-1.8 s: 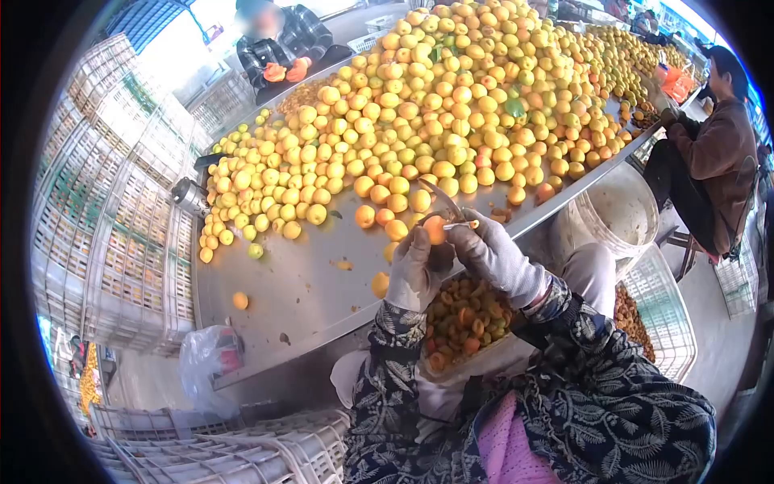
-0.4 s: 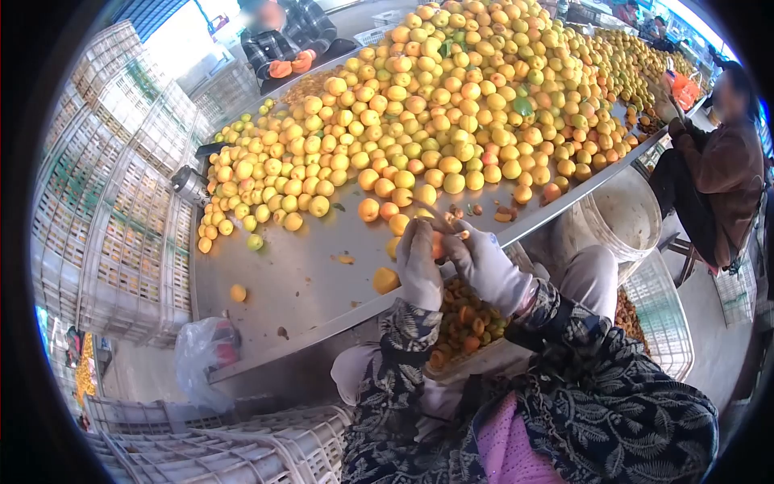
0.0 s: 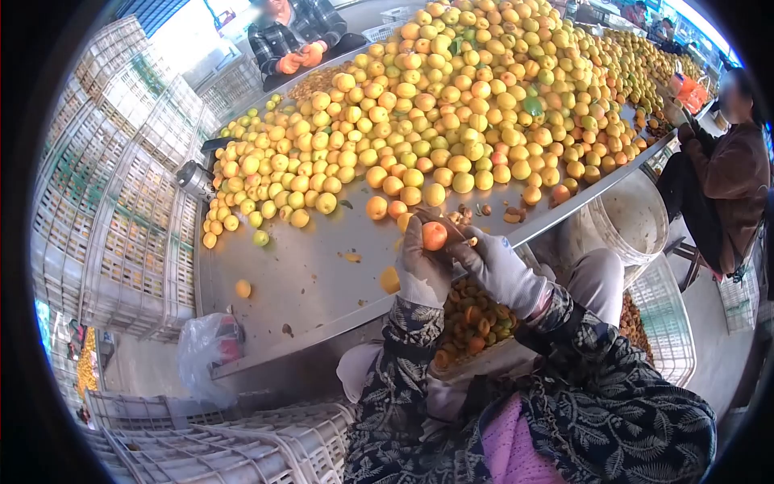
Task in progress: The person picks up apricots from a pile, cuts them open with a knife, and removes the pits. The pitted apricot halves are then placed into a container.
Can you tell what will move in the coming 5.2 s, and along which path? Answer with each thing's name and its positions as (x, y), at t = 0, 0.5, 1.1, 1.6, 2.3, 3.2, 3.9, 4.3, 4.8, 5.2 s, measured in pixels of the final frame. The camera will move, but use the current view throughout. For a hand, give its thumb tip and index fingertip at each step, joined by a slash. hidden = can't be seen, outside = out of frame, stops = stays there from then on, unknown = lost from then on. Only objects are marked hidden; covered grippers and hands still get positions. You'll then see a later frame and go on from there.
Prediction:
curved paring knife: (457, 232) (462, 239) (481, 242) (483, 246) (498, 249) (494, 203) (506, 200) (500, 229) (486, 229) (491, 228)
orange-red apricot: (434, 236) (439, 234) (464, 232) (461, 241) (476, 241) (476, 238) (476, 232) (475, 258) (486, 269) hidden
yellow apricot: (404, 246) (404, 246) (404, 246) (404, 246) (404, 246) (404, 246) (404, 246) (404, 246) (419, 236) (434, 224)
left hand: (411, 220)/(434, 216) (413, 220)/(440, 215) (475, 240)/(468, 218) (458, 248)/(459, 220) (487, 261)/(483, 228) (498, 252)/(482, 225) (471, 223)/(480, 218) (469, 229)/(479, 240) (413, 249)/(395, 225) (434, 225)/(430, 212)
right hand: (458, 247)/(454, 231) (452, 252)/(446, 232) (477, 257)/(474, 240) (485, 266)/(482, 256) (497, 271)/(488, 262) (495, 225)/(482, 218) (515, 208)/(503, 226) (502, 236)/(494, 245) (484, 252)/(479, 254) (495, 252)/(485, 253)

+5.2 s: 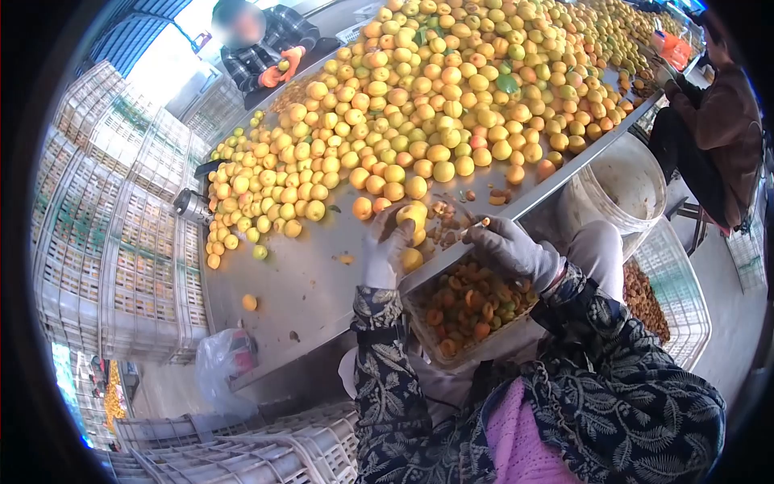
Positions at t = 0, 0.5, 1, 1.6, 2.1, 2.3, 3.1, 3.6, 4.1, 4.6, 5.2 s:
curved paring knife: (467, 215) (448, 199) (447, 207) (432, 221) (444, 220) (446, 221) (463, 247) (474, 233) (470, 225) (488, 189) (469, 185)
yellow apricot: (410, 219) (427, 227) (434, 236) (407, 218) (428, 217) (429, 219) (439, 244) (448, 231) (446, 228) (452, 234) (451, 220)
left hand: (408, 220)/(405, 207) (413, 224)/(437, 204) (419, 222)/(442, 218) (374, 222)/(412, 195) (410, 219)/(437, 203) (418, 223)/(432, 202) (446, 258)/(449, 225) (442, 225)/(442, 207) (460, 238)/(454, 217) (477, 244)/(463, 220) (447, 221)/(448, 209)
right hand: (472, 239)/(465, 241) (464, 223)/(446, 222) (450, 228)/(439, 222) (438, 240)/(439, 220) (441, 239)/(449, 229) (448, 240)/(448, 224) (471, 260)/(463, 242) (475, 251)/(464, 242) (478, 245)/(463, 246) (490, 214)/(475, 218) (453, 204)/(460, 210)

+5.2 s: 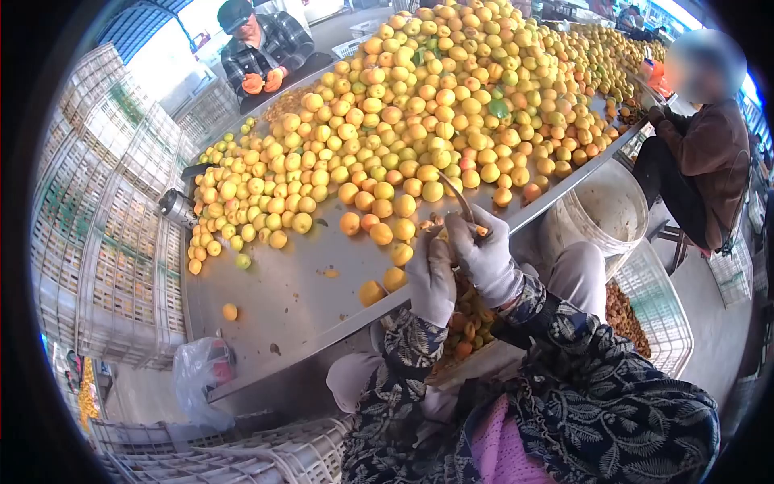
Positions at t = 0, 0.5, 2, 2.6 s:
curved paring knife: (463, 203) (483, 189) (479, 154) (498, 183)
yellow apricot: (444, 237) (444, 242) hidden (442, 277)
left hand: (440, 238)/(440, 226) (419, 235)/(447, 242) (407, 224)/(421, 231) (410, 229)/(438, 232)
right hand: (447, 221)/(453, 227) (474, 202)/(464, 226) (445, 163)/(442, 173) (468, 206)/(467, 207)

